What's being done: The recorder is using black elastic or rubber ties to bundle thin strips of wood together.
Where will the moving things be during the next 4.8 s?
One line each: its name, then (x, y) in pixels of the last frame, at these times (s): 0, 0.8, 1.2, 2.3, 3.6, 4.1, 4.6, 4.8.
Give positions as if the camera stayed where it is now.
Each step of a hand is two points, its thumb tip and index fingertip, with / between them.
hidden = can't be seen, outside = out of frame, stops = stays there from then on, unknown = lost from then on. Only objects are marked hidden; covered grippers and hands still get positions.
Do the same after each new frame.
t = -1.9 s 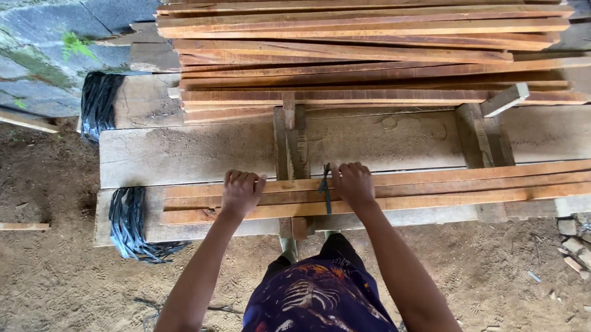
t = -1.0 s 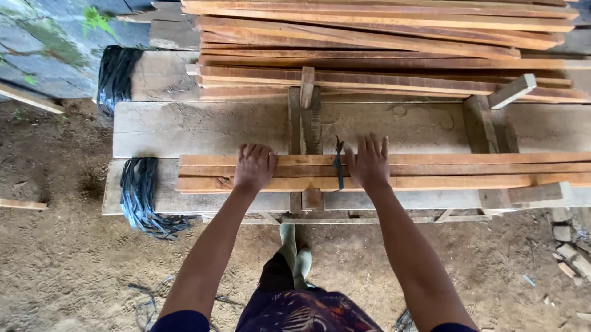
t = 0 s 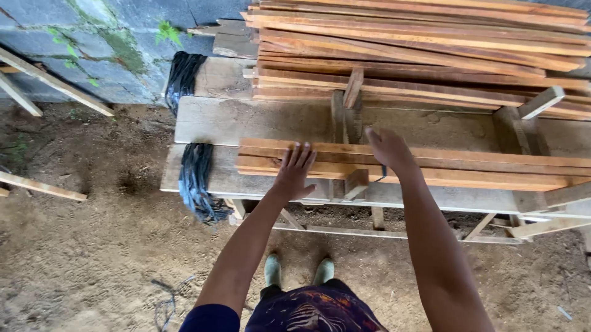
black rubber tie: hidden hidden hidden (214, 166) (424, 180) (452, 169) (469, 165) (496, 167)
left hand: (314, 188)/(315, 151) (256, 181)/(264, 152) (194, 166)/(193, 165) (213, 168)/(223, 175) (367, 179)/(370, 181) (441, 160)/(441, 160) (418, 142)/(420, 147) (411, 136)/(413, 141)
right hand: (365, 129)/(372, 132) (298, 146)/(305, 140) (300, 148)/(304, 140) (285, 164)/(292, 149) (469, 207)/(473, 190) (444, 165)/(438, 172) (459, 166)/(451, 165) (485, 172)/(481, 170)

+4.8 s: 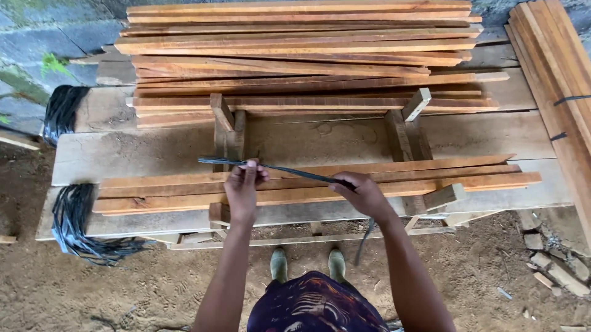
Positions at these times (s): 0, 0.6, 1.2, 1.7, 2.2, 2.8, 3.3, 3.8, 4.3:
bundle of thin wooden strips: (314, 184) (314, 184) (314, 184) (326, 180) (336, 167) stops
black rubber tie: (340, 183) (354, 165) (373, 171) (384, 145) (380, 147) (375, 152) (373, 156) (370, 167) (379, 154)
left hand: (250, 162)/(254, 166) (305, 164)/(308, 167) (340, 160)/(344, 164) (345, 168)/(336, 160) (352, 202)/(356, 198) (365, 198)/(364, 194) (370, 196)/(372, 192) (367, 190)/(372, 188) (370, 188)/(373, 182)
right hand: (334, 188)/(331, 186) (384, 169)/(390, 140) (368, 171)/(363, 172) (381, 146)/(380, 145) (378, 148)/(376, 147) (378, 152)/(376, 156) (373, 145)/(374, 150) (373, 151)/(375, 145) (390, 185)/(384, 180)

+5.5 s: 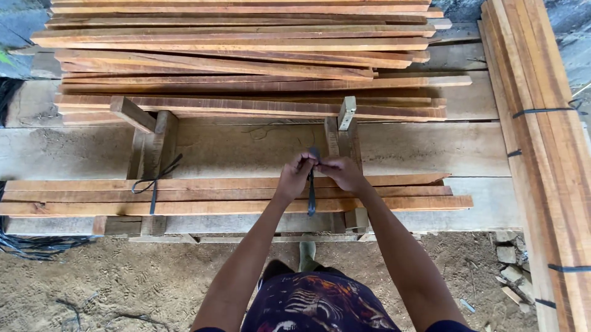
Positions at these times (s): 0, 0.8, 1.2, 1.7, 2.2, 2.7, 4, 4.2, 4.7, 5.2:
black rubber tie: (311, 192) (314, 188) (315, 187) (312, 187) (311, 190) (313, 192) (311, 185) stops
left hand: (311, 160)/(317, 157) (296, 154)/(298, 158) (314, 172)/(314, 175) (310, 171)/(312, 175) (315, 172)/(310, 177) (317, 176)/(315, 176) (311, 178)/(309, 188) (311, 167)/(306, 179) (309, 167)/(308, 161) (304, 167)/(302, 176)
right hand: (320, 168)/(316, 169) (318, 166)/(317, 170) (319, 165)/(319, 169) (323, 159)/(328, 157) (318, 171)/(316, 169) (316, 167)/(316, 168) (318, 172)/(319, 175) (318, 171)/(312, 170) (316, 173)/(312, 167) (316, 169)/(321, 168)

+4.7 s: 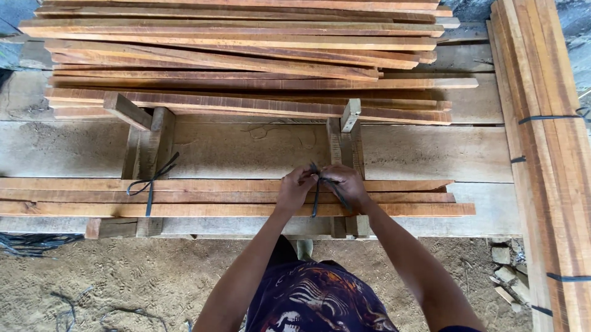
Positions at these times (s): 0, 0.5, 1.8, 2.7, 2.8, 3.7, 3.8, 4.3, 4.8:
left hand: (317, 175)/(316, 168) (313, 176)/(309, 184) (311, 163)/(319, 178) (305, 167)/(310, 181) (307, 168)/(309, 183) (316, 195)/(315, 211) (319, 195)/(317, 208) (305, 178)/(314, 189) (309, 179)/(315, 196)
right hand: (323, 180)/(320, 174) (324, 176)/(328, 174) (334, 147)/(331, 155) (320, 150)/(320, 156) (318, 148)/(319, 154) (300, 160)/(303, 167) (299, 162)/(303, 168) (303, 151)/(306, 160) (333, 145)/(334, 153)

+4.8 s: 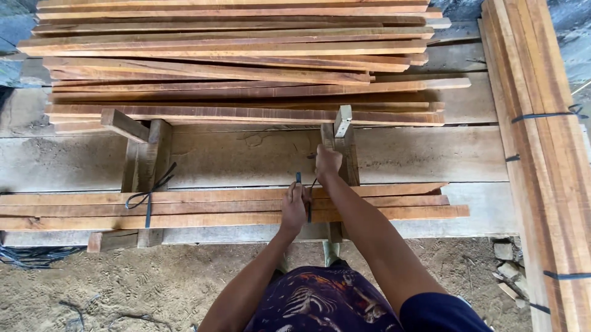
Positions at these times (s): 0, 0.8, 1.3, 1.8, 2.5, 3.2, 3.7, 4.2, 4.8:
left hand: (298, 182)/(304, 198) (301, 183)/(306, 200) (296, 174)/(301, 189) (299, 179)/(305, 195) (297, 178)/(301, 193) (285, 163)/(292, 172) (293, 187)/(293, 189) (303, 180)/(301, 185) (308, 186)/(311, 186)
right hand: (322, 148)/(323, 156) (297, 160)/(301, 168) (309, 144)/(313, 154) (296, 155)/(299, 167) (313, 142)/(312, 154) (314, 199)/(303, 188) (311, 203)/(303, 192) (310, 204)/(301, 195) (321, 182)/(310, 165)

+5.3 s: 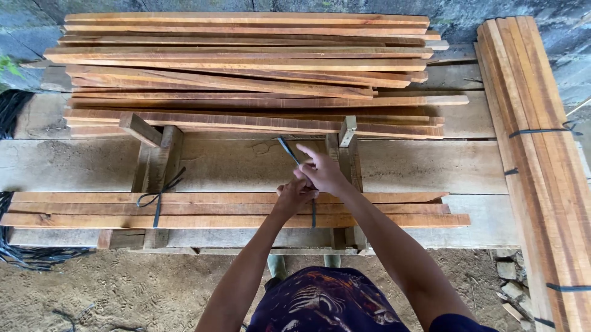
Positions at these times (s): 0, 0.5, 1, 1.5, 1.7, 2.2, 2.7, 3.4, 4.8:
left hand: (320, 192)/(311, 191) (318, 190)/(310, 193) (316, 191)/(305, 187) (313, 191)/(304, 182) (313, 192)/(306, 186) (313, 187)/(303, 185) (316, 190)/(313, 187) (313, 195)/(309, 195) (314, 196)/(312, 205)
right hand: (305, 166)/(299, 143) (320, 196)/(318, 188) (319, 192)/(315, 185) (318, 192)/(316, 187) (317, 189)/(315, 186) (317, 185)/(315, 186) (317, 182)/(314, 186) (318, 182)/(315, 183) (304, 168)/(314, 175)

